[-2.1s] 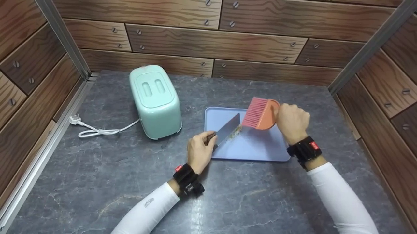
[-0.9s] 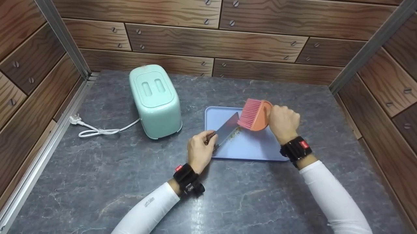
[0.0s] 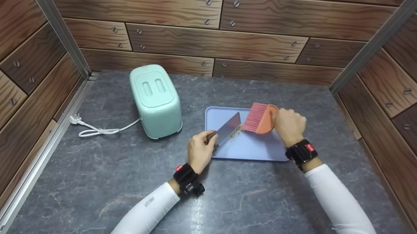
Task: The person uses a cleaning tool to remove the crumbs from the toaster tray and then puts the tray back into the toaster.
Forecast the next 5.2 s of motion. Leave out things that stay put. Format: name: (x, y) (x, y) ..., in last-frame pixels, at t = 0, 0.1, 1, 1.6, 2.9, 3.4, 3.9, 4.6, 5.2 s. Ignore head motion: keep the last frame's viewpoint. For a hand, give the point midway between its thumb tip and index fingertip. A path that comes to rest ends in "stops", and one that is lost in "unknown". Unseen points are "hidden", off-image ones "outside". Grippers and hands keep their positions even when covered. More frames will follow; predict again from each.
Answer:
orange hand brush with pink bristles: (266, 120) (268, 118) (261, 111) (262, 116) (267, 121) (254, 129) (245, 135) (250, 133) (254, 128)
right hand: (282, 118) (283, 117) (278, 110) (277, 115) (283, 121) (270, 128) (261, 133) (265, 131) (268, 127)

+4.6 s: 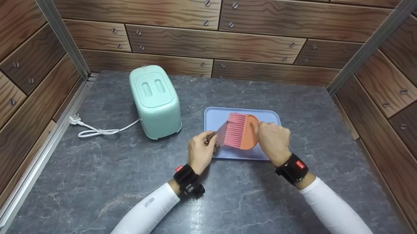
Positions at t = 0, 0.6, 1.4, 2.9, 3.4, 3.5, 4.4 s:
orange hand brush with pink bristles: (249, 133) (253, 128) (259, 122) (264, 116) (262, 118) (262, 119) (262, 115)
right hand: (263, 131) (267, 127) (271, 122) (279, 117) (275, 119) stops

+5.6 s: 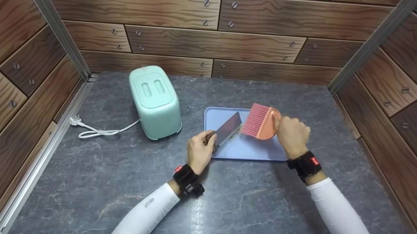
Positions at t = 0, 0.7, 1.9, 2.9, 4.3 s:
orange hand brush with pink bristles: (268, 124) (278, 127) (307, 130) (310, 136) (308, 138)
metal toaster crumb tray: (226, 130) (223, 130) (213, 132) stops
left hand: (221, 136) (218, 136) (207, 139) stops
right hand: (284, 125) (294, 131) (323, 133) (326, 137) (325, 140)

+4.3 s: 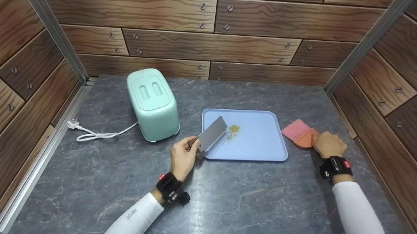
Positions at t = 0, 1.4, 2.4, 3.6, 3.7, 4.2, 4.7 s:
right hand: (321, 140) (302, 130) (251, 136) (219, 140) (218, 140) (220, 140) (223, 143)

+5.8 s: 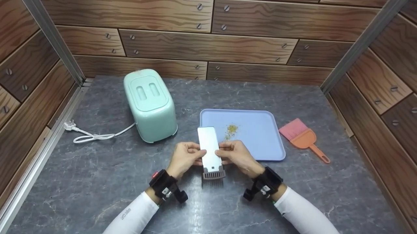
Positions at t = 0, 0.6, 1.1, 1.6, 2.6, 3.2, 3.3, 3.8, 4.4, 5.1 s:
metal toaster crumb tray: (210, 151) (206, 146) (204, 145) (203, 145) (196, 153) (186, 159) (184, 160) (178, 158) (174, 158) (171, 157)
left hand: (212, 153) (207, 149) (206, 148) (205, 148) (190, 138) (181, 123) (178, 120) (170, 116) stops
right hand: (220, 152) (221, 155) (218, 158) (216, 162) (210, 170) (201, 174) (200, 174) (194, 173) (190, 174) (187, 170)

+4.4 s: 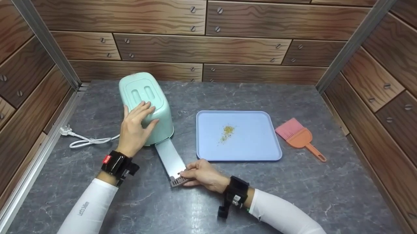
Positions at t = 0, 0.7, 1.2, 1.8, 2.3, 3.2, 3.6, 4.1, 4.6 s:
metal toaster crumb tray: (171, 161) (168, 159) (167, 157) (165, 153) (164, 150) (163, 147) stops
right hand: (187, 176) (184, 172) (182, 170) (180, 166) (178, 163) (178, 156) stops

